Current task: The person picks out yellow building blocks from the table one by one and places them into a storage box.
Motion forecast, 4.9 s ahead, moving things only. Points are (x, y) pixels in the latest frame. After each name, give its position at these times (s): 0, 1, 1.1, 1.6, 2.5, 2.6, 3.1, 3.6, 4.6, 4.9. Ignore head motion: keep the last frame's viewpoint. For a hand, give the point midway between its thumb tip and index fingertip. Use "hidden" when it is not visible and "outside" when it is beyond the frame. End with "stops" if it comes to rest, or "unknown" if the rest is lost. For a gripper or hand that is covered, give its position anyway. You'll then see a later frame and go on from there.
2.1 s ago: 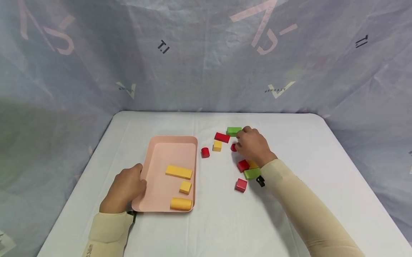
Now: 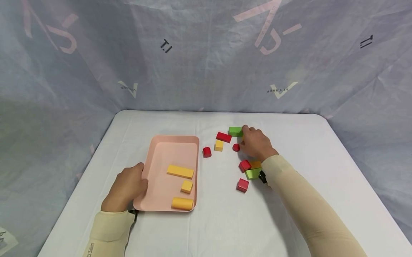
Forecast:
yellow cylinder block: hidden (244, 140) (244, 140) (243, 140) (243, 137) (242, 137) (240, 135) (234, 138) (227, 142) (225, 142)
right hand: (243, 140) (243, 139) (243, 139) (241, 141) (243, 139) (243, 139) (238, 139) (232, 140) (225, 144) (223, 144)

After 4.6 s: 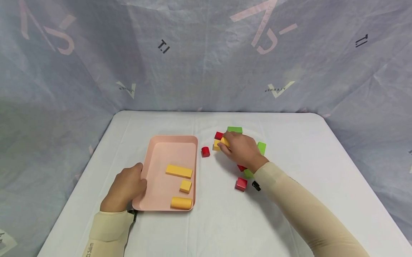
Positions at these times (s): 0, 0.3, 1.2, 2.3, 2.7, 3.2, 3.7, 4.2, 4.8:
yellow cylinder block: (225, 141) (223, 141) (219, 144) (215, 147) (212, 150) (210, 150) (207, 152) (204, 155) (201, 154)
right hand: (223, 143) (221, 143) (217, 147) (212, 148) (209, 150) (207, 151) (204, 153) (200, 155) (200, 154)

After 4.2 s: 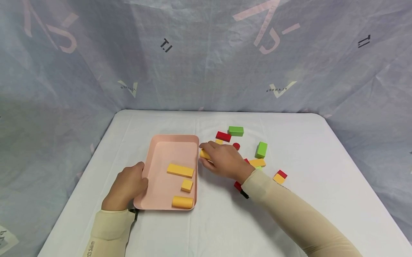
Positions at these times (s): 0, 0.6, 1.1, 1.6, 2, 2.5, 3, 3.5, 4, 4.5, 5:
yellow cylinder block: (205, 154) (203, 153) (200, 153) (199, 154) (198, 157) (197, 162) (195, 165) (191, 165) (185, 168) (183, 170) (182, 174)
right hand: (201, 154) (201, 154) (200, 155) (199, 155) (195, 159) (193, 165) (189, 168) (186, 169) (182, 171) (181, 173) (180, 178)

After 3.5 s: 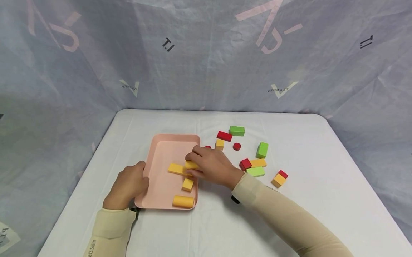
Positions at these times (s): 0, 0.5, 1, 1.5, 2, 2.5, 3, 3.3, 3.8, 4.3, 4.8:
yellow cylinder block: (192, 165) (186, 168) (184, 170) (183, 173) (183, 175) stops
right hand: (187, 168) (183, 170) (182, 173) (181, 178) (182, 179) (183, 179) (184, 179) (184, 178) (186, 175) (191, 172) (193, 166)

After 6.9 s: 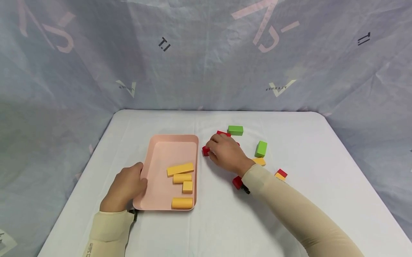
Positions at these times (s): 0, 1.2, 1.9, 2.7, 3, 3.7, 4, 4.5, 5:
small yellow cube: (218, 144) (218, 144) (218, 144) (217, 147) (218, 147) (217, 148) (218, 148) (216, 149) (214, 152)
right hand: (209, 152) (213, 146) (214, 147) (216, 148) (217, 148) (216, 149) (217, 149) (214, 151) (211, 152)

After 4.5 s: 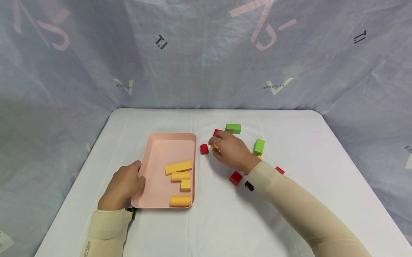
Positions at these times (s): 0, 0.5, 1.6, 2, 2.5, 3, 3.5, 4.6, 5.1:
small yellow cube: (214, 147) (211, 150) (206, 152) (204, 154) (199, 156) (196, 157) (194, 159) (186, 165) (181, 165)
right hand: (212, 149) (209, 151) (204, 154) (201, 155) (197, 157) (195, 160) (192, 162) (185, 166) (181, 167)

